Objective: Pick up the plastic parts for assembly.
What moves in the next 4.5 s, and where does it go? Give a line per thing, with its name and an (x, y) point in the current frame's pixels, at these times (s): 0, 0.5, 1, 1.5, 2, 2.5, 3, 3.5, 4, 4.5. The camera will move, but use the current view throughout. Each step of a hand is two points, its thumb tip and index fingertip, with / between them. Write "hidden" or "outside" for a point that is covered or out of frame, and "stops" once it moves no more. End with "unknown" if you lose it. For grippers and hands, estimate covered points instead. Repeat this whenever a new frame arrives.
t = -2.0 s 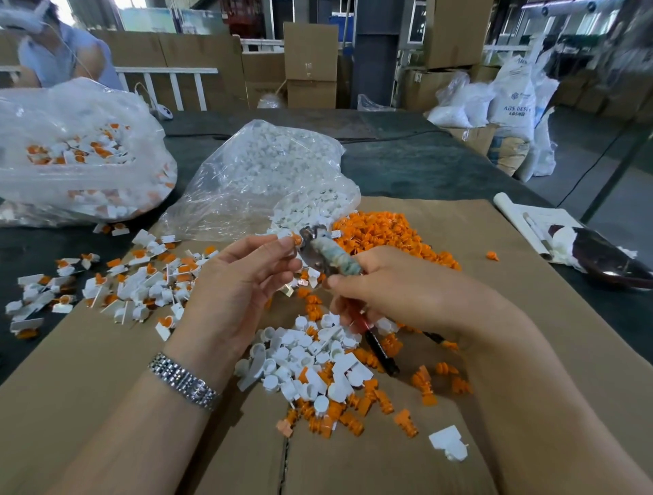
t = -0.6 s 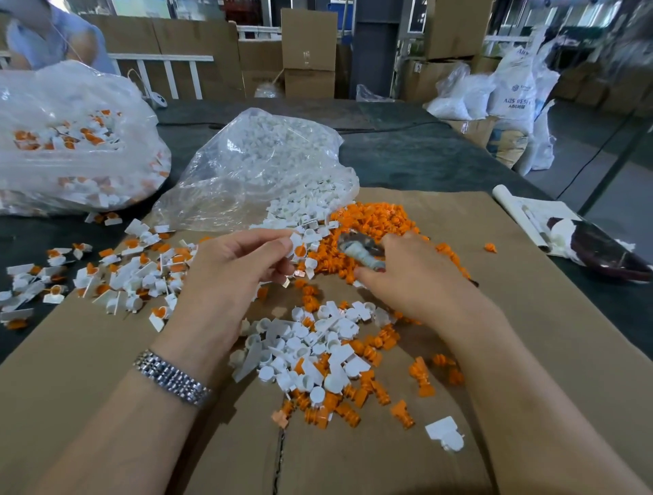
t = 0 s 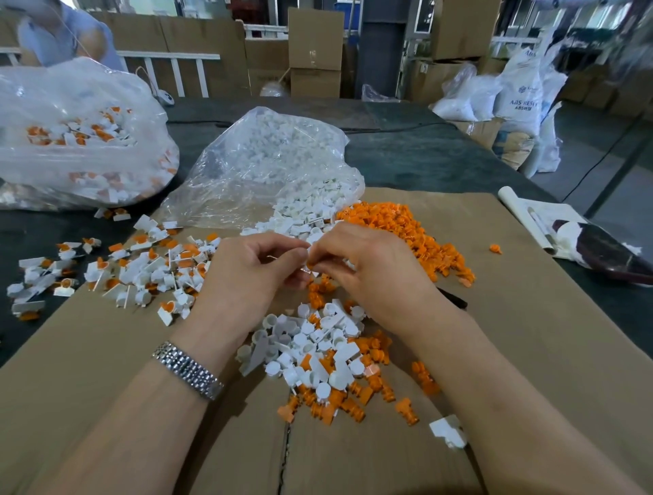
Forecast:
small white plastic part: hidden hidden hidden (291, 272) (285, 257) (309, 244) (308, 248) (301, 241) (305, 238) (301, 235)
small orange plastic part: hidden hidden hidden hidden hidden hidden (320, 255) (313, 239) (316, 235) (314, 232)
left hand: (304, 250)/(309, 247) (302, 250)/(309, 247) (256, 234)/(265, 230) (294, 276)/(301, 259) (297, 253)/(300, 242) (302, 248)/(306, 236) (302, 256)/(308, 239) (298, 248)/(305, 229) (302, 242)/(306, 223) (303, 239)/(304, 225)
right hand: (315, 264)/(313, 259) (312, 255)/(298, 245) (350, 250)/(346, 248) (314, 276)/(320, 268) (325, 260)/(330, 258) (330, 242)/(325, 236) (324, 247)/(318, 243) (315, 249)/(312, 231) (321, 241)/(316, 228) (317, 244)/(312, 225)

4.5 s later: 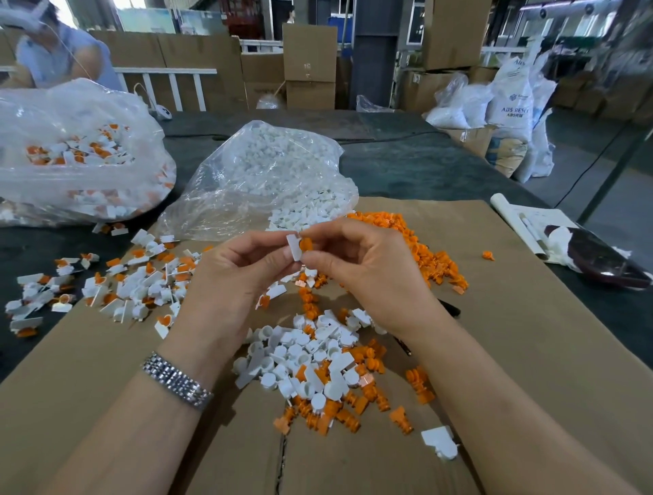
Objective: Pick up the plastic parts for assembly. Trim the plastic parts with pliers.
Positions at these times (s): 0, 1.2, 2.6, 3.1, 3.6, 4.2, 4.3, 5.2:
pliers with taped red and black handles: (375, 286) (375, 286) (360, 253) (332, 270) (324, 271) (378, 251) (377, 257) (380, 265)
small white plastic part: (294, 247) (299, 255) (281, 236) (279, 236) (278, 238) hidden hidden hidden
small orange plastic part: (306, 244) (309, 252) (292, 237) (289, 238) (288, 240) hidden hidden hidden
left hand: (296, 252)/(297, 237) (296, 252)/(300, 252) (286, 238)/(285, 237) (285, 238)/(281, 239) (284, 243)/(283, 244) (221, 244)/(233, 237) (225, 254)/(234, 241) (310, 285)/(314, 275)
right hand: (309, 256)/(305, 237) (310, 259)/(311, 243) (346, 267)/(345, 283) (316, 280)/(325, 303) (298, 275)/(322, 302) (360, 254)/(379, 251) (359, 263)/(385, 243) (333, 270)/(335, 261)

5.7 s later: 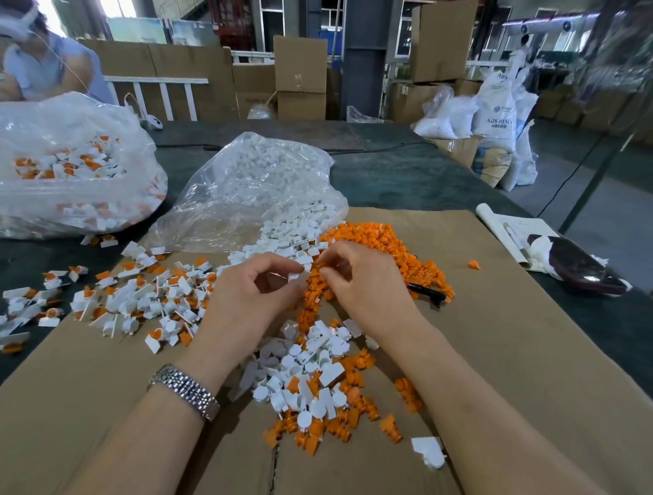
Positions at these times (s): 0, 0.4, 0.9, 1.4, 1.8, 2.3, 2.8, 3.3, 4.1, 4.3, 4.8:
pliers with taped red and black handles: (369, 276) (369, 276) (369, 276) (369, 276) (369, 276) (369, 276) (369, 276) (369, 276) (373, 260) (378, 240) (330, 281)
small white plastic part: (297, 276) (300, 273) (299, 269) (296, 265) (295, 265) (291, 267) (289, 270) (290, 270) (279, 264) (276, 257) (271, 247)
small orange plastic part: (315, 266) (310, 263) (306, 266) (307, 263) (305, 263) (302, 273) (300, 276) (301, 276) (288, 263) (286, 257) (281, 249)
left hand: (306, 280)/(303, 271) (299, 278)/(303, 264) (299, 280)/(302, 258) (294, 277)/(302, 257) (295, 266)/(300, 257) (296, 279)/(294, 276) (294, 284)/(293, 281) (294, 284)/(292, 280) (286, 264)/(283, 259) (280, 259)/(279, 254) (279, 249)/(274, 247)
right hand: (322, 266)/(318, 260) (317, 257)/(315, 258) (310, 266)/(310, 265) (311, 268)/(303, 251) (309, 270)/(302, 250) (304, 279)/(298, 261) (301, 282)/(295, 265) (299, 286)/(297, 264) (365, 259)/(378, 278) (359, 254)/(350, 258) (312, 288)/(321, 317)

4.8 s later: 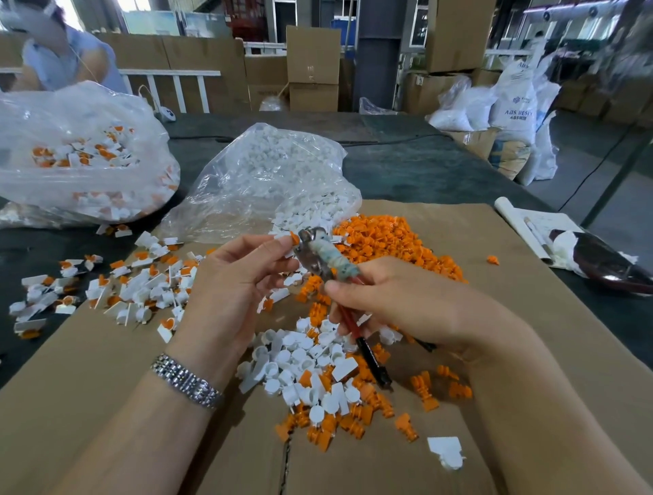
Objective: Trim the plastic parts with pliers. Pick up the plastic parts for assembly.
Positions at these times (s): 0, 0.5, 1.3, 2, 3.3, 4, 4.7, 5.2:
pliers with taped red and black handles: (345, 274) (338, 280) (371, 239) (375, 272) (385, 273) stops
small white plastic part: hidden hidden hidden hidden (311, 288) (307, 267) (304, 259) (303, 251)
small orange plastic part: hidden hidden hidden hidden (312, 279) (320, 264) (315, 260) (312, 261)
left hand: (293, 240)/(287, 238) (291, 249)/(286, 249) (241, 246)/(240, 246) (282, 280)/(285, 267) (301, 283)/(322, 266) (306, 273)/(316, 257) (304, 267)/(309, 256) (302, 260)/(306, 257)
right hand: (325, 281)/(334, 311) (309, 281)/(336, 313) (355, 233)/(366, 266) (347, 280)/(373, 254) (319, 277)/(312, 274) (321, 274)/(314, 252) (319, 268)/(314, 249) (314, 269)/(315, 251)

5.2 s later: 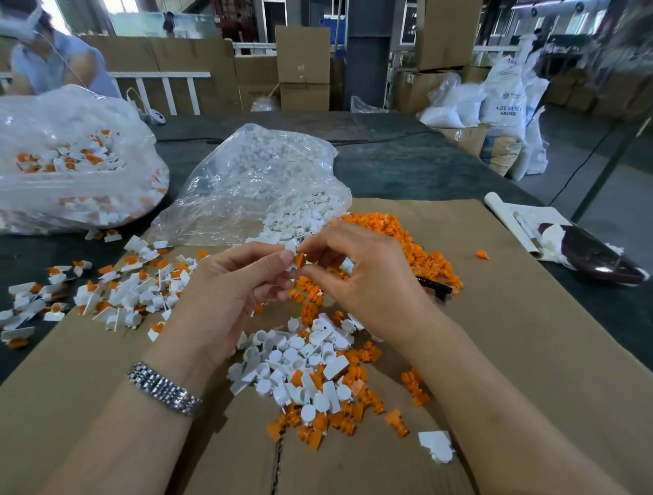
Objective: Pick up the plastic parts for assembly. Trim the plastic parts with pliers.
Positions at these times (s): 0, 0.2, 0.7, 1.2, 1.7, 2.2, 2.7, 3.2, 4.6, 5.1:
pliers with taped red and black handles: (374, 269) (374, 269) (374, 269) (374, 266) (337, 271) (326, 277) (322, 278) (371, 264) hidden (377, 270)
small white plastic part: (291, 250) (290, 250) (286, 252) (271, 251) (265, 237) (266, 242) (266, 244) hidden hidden hidden
small orange plastic part: (300, 260) (298, 258) (297, 260) (280, 251) (275, 240) (276, 246) (275, 246) hidden hidden hidden
left hand: (290, 259)/(294, 256) (288, 256)/(294, 255) (290, 259)/(291, 259) (278, 251)/(275, 247) (270, 241)/(268, 239) (268, 245)/(268, 247) (261, 243)/(266, 246) (266, 273)/(260, 267) (291, 271)/(293, 253) (294, 272)/(300, 256)
right hand: (302, 268)/(303, 250) (301, 267)/(302, 248) (305, 267)/(309, 240) (362, 273)/(380, 268) (326, 284)/(325, 304) (301, 282)/(320, 311) (295, 279)/(320, 316) (351, 269)/(383, 257) (324, 251)/(324, 241) (313, 258)/(309, 250)

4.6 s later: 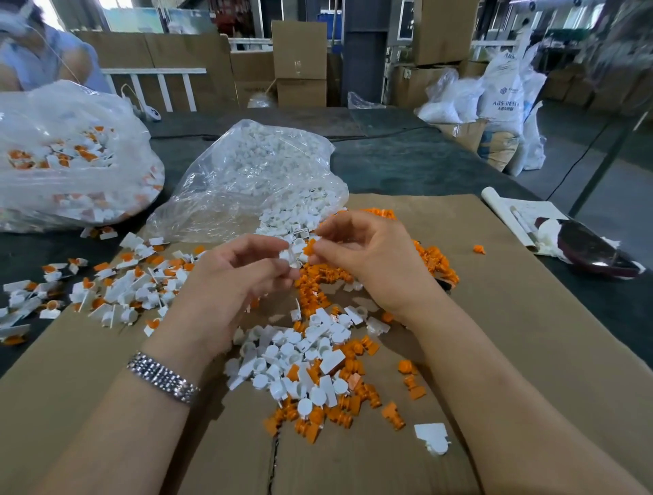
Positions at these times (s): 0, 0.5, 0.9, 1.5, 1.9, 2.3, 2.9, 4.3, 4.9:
pliers with taped red and black handles: hidden (372, 265) (372, 265) (372, 265) (372, 265) (372, 265) (372, 265) (327, 270) (320, 276)
small white plastic part: (287, 258) (294, 256) (295, 248) (291, 252) (283, 249) (282, 250) (283, 253) (267, 237) (267, 247)
small orange plastic part: (309, 247) (301, 252) (304, 249) (302, 249) (295, 249) (293, 255) (294, 258) (277, 239) (276, 248)
left hand: (286, 267)/(288, 248) (289, 267)/(295, 251) (299, 261)/(289, 245) (290, 261)/(295, 241) (281, 258)/(290, 239) (286, 264)/(281, 255) (288, 265)/(282, 259) (277, 239)/(268, 241) (274, 250)/(271, 253)
right hand: (319, 246)/(320, 236) (308, 253)/(305, 245) (308, 252)/(307, 249) (309, 254)/(303, 240) (301, 261)/(293, 238) (298, 264)/(291, 246) (296, 266)/(293, 247) (313, 285)/(318, 305) (294, 281)/(319, 303)

